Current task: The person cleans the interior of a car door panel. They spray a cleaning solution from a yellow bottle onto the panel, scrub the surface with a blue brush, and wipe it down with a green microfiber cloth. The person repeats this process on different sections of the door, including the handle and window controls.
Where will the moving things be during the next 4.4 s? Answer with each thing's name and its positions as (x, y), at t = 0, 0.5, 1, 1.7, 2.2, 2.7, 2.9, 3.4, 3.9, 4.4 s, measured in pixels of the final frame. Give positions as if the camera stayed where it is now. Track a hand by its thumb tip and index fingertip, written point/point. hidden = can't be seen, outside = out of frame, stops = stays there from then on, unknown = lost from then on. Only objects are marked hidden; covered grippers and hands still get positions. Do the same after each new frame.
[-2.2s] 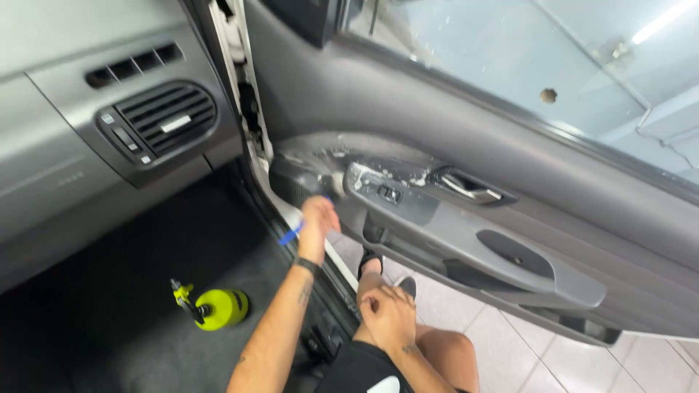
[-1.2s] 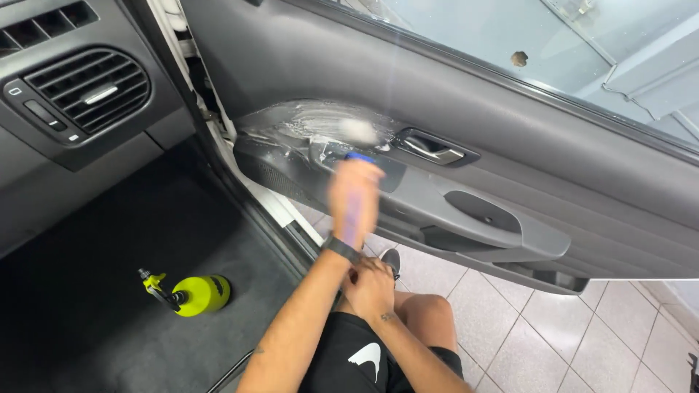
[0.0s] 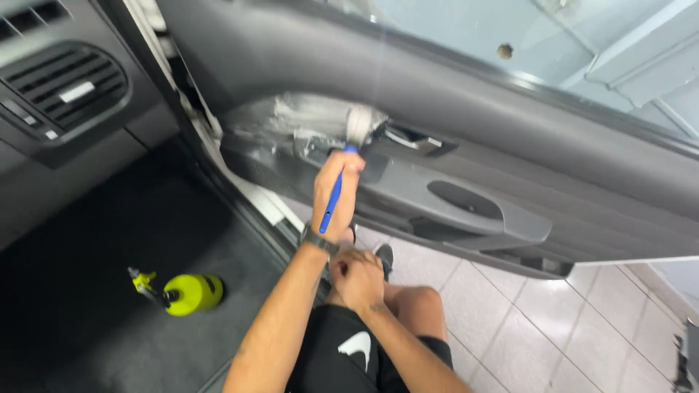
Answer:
blue-handled detailing brush: (342, 175) (259, 150) (248, 179) outside (422, 287) (409, 288) (409, 287) (412, 290) (410, 284) (408, 281)
green microfiber cloth: hidden hidden hidden outside (198, 259) (283, 95) (253, 103) (312, 107) (225, 120) (217, 127)
left hand: (350, 157)/(362, 164) (273, 139)/(280, 139) (260, 181)/(268, 173) outside (181, 250)/(175, 236) (302, 110)/(297, 101) (260, 106)/(254, 88) (336, 118)/(325, 114) (241, 124)/(234, 119) (227, 126)/(226, 133)
right hand: (336, 265)/(337, 264) (337, 267)/(337, 270) (318, 263)/(319, 257) outside (404, 283)/(397, 271) (385, 283)/(385, 279) stops

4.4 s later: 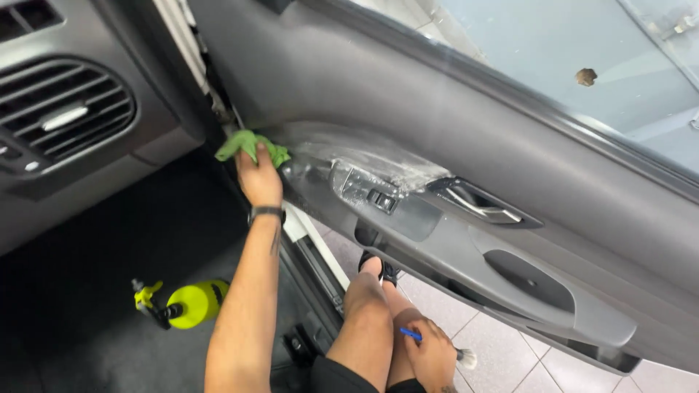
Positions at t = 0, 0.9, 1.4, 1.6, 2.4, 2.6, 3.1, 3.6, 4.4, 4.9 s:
green microfiber cloth: (251, 147) (254, 150) (298, 175) (278, 162) (308, 170) (318, 160) (345, 174) (345, 164) (358, 163) (379, 189)
left hand: (262, 149)/(260, 153) (286, 163)/(277, 165) (330, 202)/(313, 190) (316, 182)/(305, 177) (318, 166)/(313, 160) (348, 173)/(346, 167) (381, 195)/(377, 192) (369, 167)/(360, 147) (387, 180)/(383, 159) (408, 191)/(403, 183)

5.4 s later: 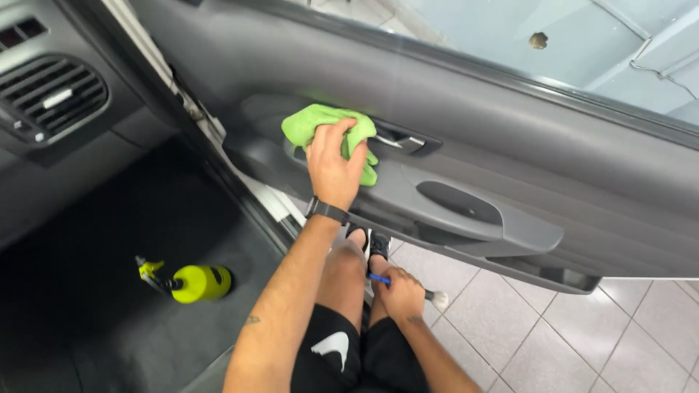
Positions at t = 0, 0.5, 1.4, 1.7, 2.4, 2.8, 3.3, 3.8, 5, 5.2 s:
green microfiber cloth: (330, 131) (325, 129) (314, 145) (313, 130) (257, 121) (249, 156) (314, 120) (337, 118) (264, 99) (390, 138)
left hand: (360, 146)/(354, 129) (368, 151)/(350, 125) (335, 162)/(331, 148) (340, 139)/(329, 122) (285, 130)/(260, 114) (246, 177)/(253, 163) (349, 131)/(354, 116) (371, 126)/(366, 113) (264, 105)/(248, 93) (409, 151)/(410, 130)

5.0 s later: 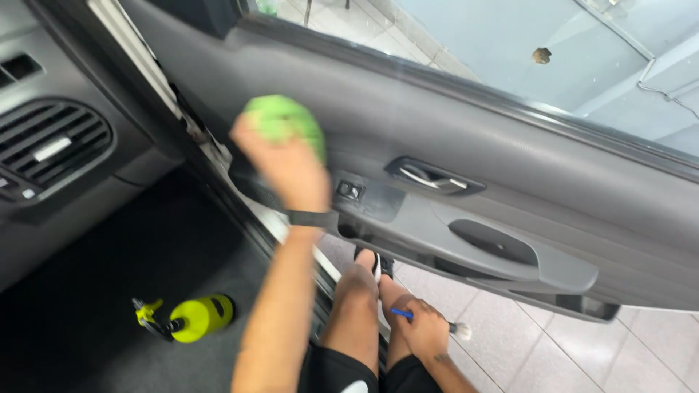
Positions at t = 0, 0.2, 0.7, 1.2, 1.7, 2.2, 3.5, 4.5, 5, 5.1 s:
green microfiber cloth: (284, 126) (425, 172) (258, 223) outside outside outside (277, 343) (347, 169) (336, 176) (340, 177)
left hand: (284, 132)/(266, 119) (445, 187)/(447, 164) (252, 226)/(256, 210) outside outside outside/(361, 371) (256, 323)/(261, 310) (354, 177)/(351, 171) (361, 180)/(353, 185) (357, 178)/(346, 177)

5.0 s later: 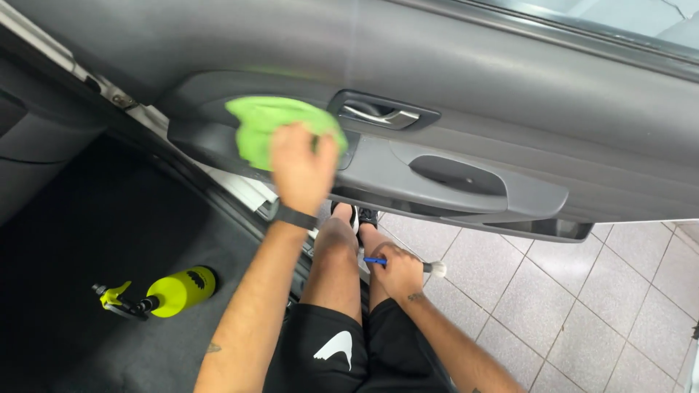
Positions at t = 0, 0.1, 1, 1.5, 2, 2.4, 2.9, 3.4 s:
blue-handled detailing brush: (403, 264) (404, 268) (408, 267) (408, 265) (408, 264) (415, 279) (418, 281) (423, 300)
green microfiber cloth: (284, 129) (289, 130) (160, 106) (166, 116) (193, 130) (221, 81) (305, 116) outside
left hand: (314, 130)/(305, 137) (309, 129)/(296, 129) (188, 113)/(180, 106) (213, 135)/(207, 131) (254, 150)/(250, 150) (261, 103)/(267, 94) (323, 121)/(327, 108) outside/(317, 392)
right hand: (376, 264)/(381, 260) (376, 264)/(381, 261) (382, 266)/(386, 265) (383, 266)/(387, 265) (383, 265)/(386, 265) (390, 274)/(394, 277) (388, 274)/(393, 267) (412, 292)/(399, 279)

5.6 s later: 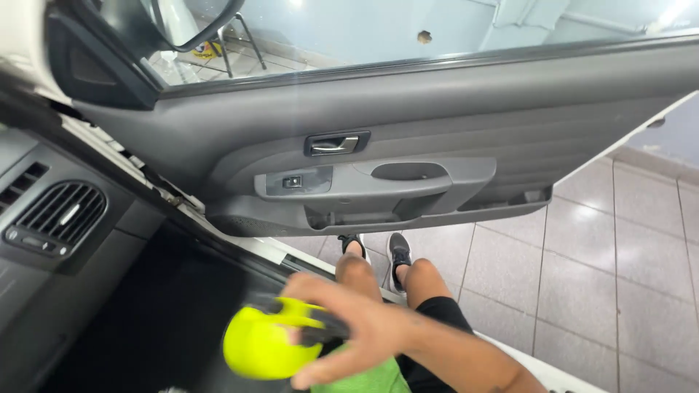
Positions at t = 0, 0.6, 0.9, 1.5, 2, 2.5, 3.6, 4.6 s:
blue-handled detailing brush: hidden (280, 344) (272, 355) (279, 359) (285, 359) (289, 360) (295, 368) (294, 371)
yellow spray bottle: (273, 340) (407, 259) (369, 228) (369, 226) (376, 226) (371, 230) (384, 246) (385, 222)
left hand: (185, 392)/(196, 362) (311, 318)/(315, 305) (286, 342)/(290, 328) (289, 350)/(291, 340) (299, 347)/(301, 338) (301, 350)/(304, 339) (305, 358)/(308, 347) (305, 361)/(307, 350)
right hand: (306, 389)/(281, 326) (373, 218)/(378, 203) (336, 183)/(339, 166) (342, 176)/(347, 155) (352, 176)/(358, 130) (343, 179)/(346, 127) (345, 200)/(365, 196) (359, 164)/(379, 167)

